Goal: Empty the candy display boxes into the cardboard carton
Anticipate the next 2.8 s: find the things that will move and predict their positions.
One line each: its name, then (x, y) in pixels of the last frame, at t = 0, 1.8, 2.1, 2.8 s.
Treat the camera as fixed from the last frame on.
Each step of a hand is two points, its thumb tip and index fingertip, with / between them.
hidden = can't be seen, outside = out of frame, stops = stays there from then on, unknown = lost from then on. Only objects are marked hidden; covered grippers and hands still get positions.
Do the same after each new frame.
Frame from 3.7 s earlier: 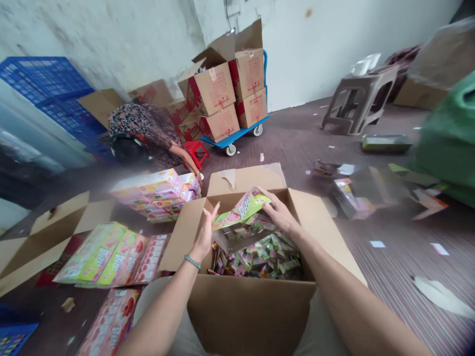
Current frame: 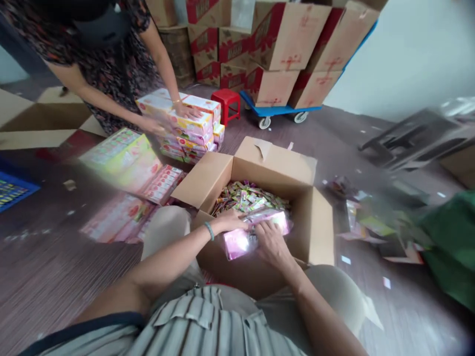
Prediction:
purple passion fruit candy display box: (255, 233) (259, 199) (250, 196) (291, 187)
right hand: (260, 241)/(254, 234) (315, 180)/(307, 194) unknown

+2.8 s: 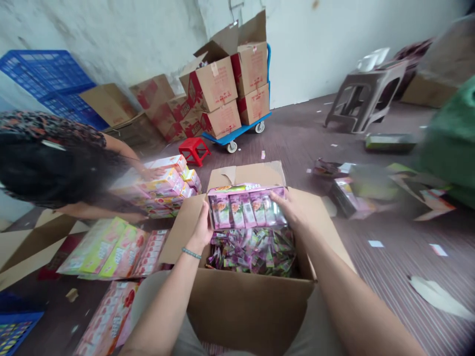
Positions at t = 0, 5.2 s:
purple passion fruit candy display box: (247, 209) (439, 251)
red and pink candy display box: (108, 318) (222, 202)
right hand: (264, 195)/(265, 189) (246, 213)/(258, 193)

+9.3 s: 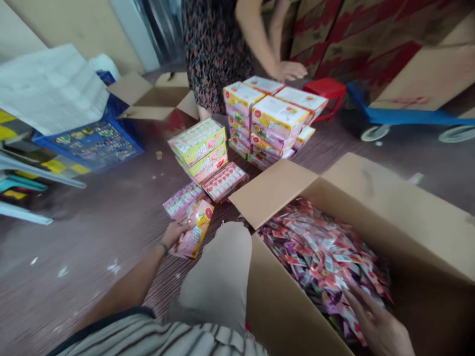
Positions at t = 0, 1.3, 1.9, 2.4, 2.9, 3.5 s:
pink and yellow candy display box: (194, 227) (303, 300) (452, 353) (379, 270) (408, 271) (427, 294)
left hand: (194, 225)/(190, 219) (305, 283)/(308, 269) (459, 296)/(455, 291) (342, 218)/(338, 217) (341, 206)/(346, 221) (415, 257)/(365, 229)
right hand: (349, 297)/(339, 288) (333, 322)/(327, 329) unknown

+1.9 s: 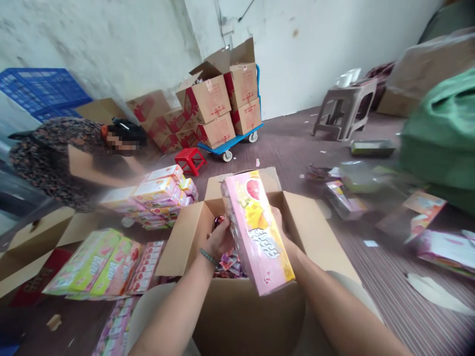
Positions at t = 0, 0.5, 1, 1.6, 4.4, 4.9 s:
pink and yellow candy display box: (258, 232) (226, 227) (232, 217) (231, 221) hidden hidden
left hand: (235, 212)/(244, 209) (208, 217)/(214, 216) (197, 214)/(212, 216) (212, 214)/(213, 214) (137, 298)/(120, 309) (164, 270)/(151, 264)

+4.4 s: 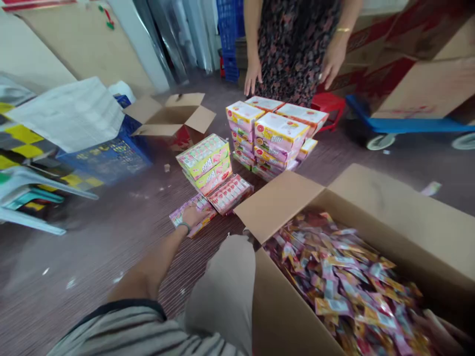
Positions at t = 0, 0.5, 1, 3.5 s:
red and pink candy display box: (229, 193) (233, 193) (219, 202) outside
left hand: (213, 211)/(200, 205) (234, 205)/(227, 190) (211, 203)/(209, 194) (371, 223)/(399, 245)

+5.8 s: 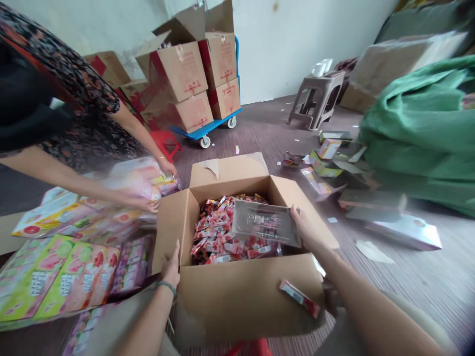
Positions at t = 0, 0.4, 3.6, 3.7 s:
red and pink candy display box: (266, 223) (285, 211) hidden hidden
purple candy display box: (83, 331) (83, 331) (69, 353) (70, 352)
right hand: (288, 202)/(287, 209) (323, 202)/(313, 207) unknown

